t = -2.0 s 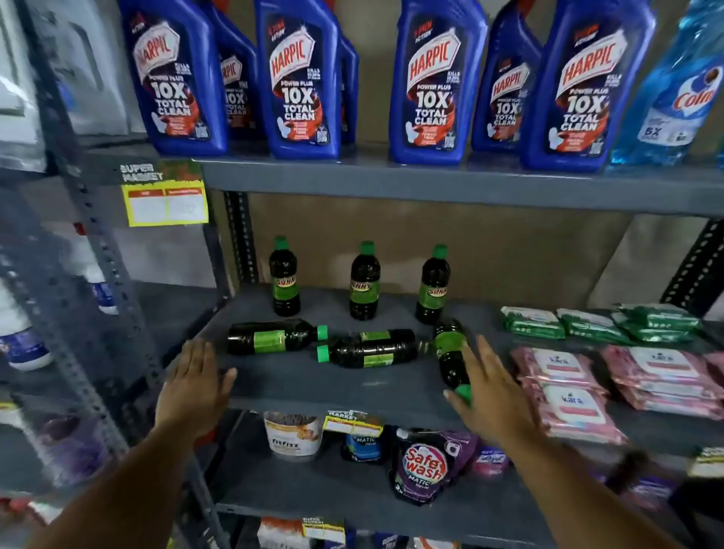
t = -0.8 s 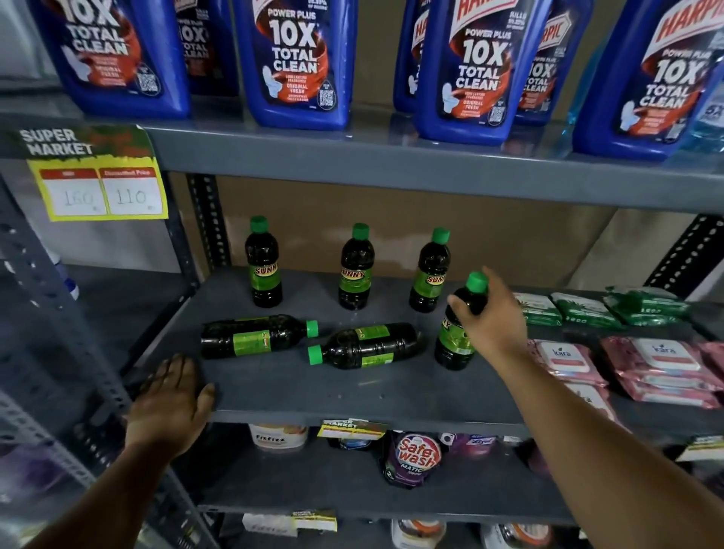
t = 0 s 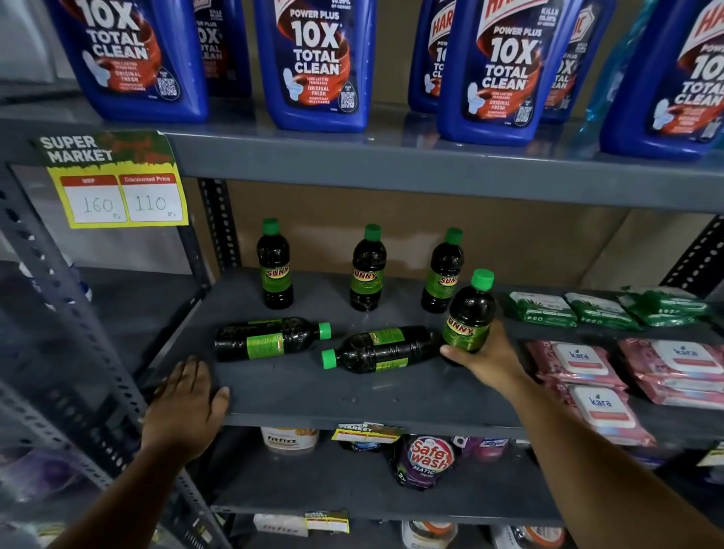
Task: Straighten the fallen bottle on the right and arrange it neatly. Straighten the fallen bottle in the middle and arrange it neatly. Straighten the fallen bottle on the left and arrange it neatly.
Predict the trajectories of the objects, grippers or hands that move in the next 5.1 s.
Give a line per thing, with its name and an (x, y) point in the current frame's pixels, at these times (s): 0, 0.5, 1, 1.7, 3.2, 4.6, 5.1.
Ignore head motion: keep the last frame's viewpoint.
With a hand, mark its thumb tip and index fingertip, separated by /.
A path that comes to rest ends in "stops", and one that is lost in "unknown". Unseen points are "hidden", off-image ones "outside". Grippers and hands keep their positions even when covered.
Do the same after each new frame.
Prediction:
dark Sunny bottle with green cap: (384, 350) (384, 350) (371, 337) (383, 313) stops
dark Sunny bottle with green cap: (268, 338) (268, 338) (268, 338) (268, 338) (266, 322) (268, 313) (268, 313)
left hand: (223, 387)/(197, 369) (222, 385)/(196, 363) (222, 385)/(196, 363) (222, 385)/(197, 359) (222, 385)/(197, 361) (225, 386)/(199, 359) (235, 381)/(214, 354)
right hand: (446, 349)/(473, 321) (424, 362)/(441, 323) (380, 355)/(379, 311) (363, 347)/(399, 310) (304, 295)/(288, 288) (385, 362)/(407, 349) (441, 355)/(468, 336)

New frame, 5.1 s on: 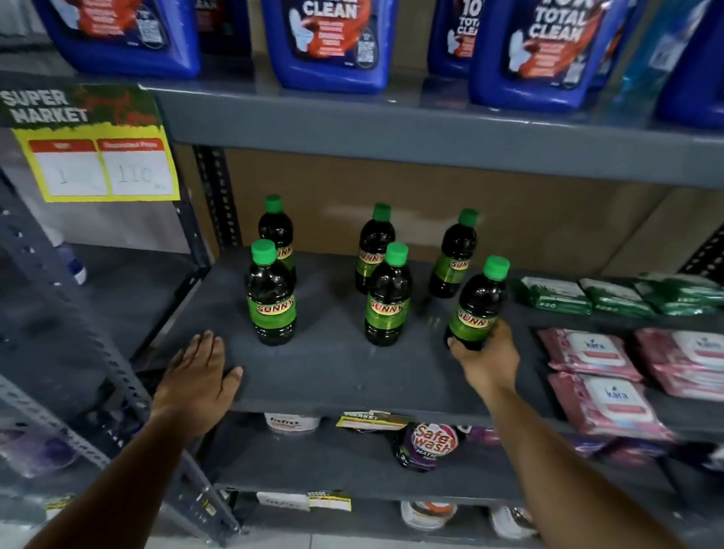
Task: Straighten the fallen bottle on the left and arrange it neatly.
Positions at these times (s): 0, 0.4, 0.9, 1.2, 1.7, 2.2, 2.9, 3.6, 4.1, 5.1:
dark Sunny bottle with green cap: (477, 308) (484, 347) stops
dark Sunny bottle with green cap: (388, 298) (388, 298) (388, 298) (389, 296) (381, 332) stops
dark Sunny bottle with green cap: (270, 297) (270, 297) (270, 297) (270, 297) (270, 297) (270, 297) (275, 295) (275, 299) (268, 336) (261, 335)
right hand: (451, 342)/(479, 323) (457, 388)/(480, 358) (369, 405)/(393, 360) (365, 330)/(391, 300) (357, 375)/(381, 336) (312, 422)/(324, 378) (259, 338)/(284, 297) (260, 344)/(276, 314) (253, 382)/(269, 345) (380, 401)/(431, 368)

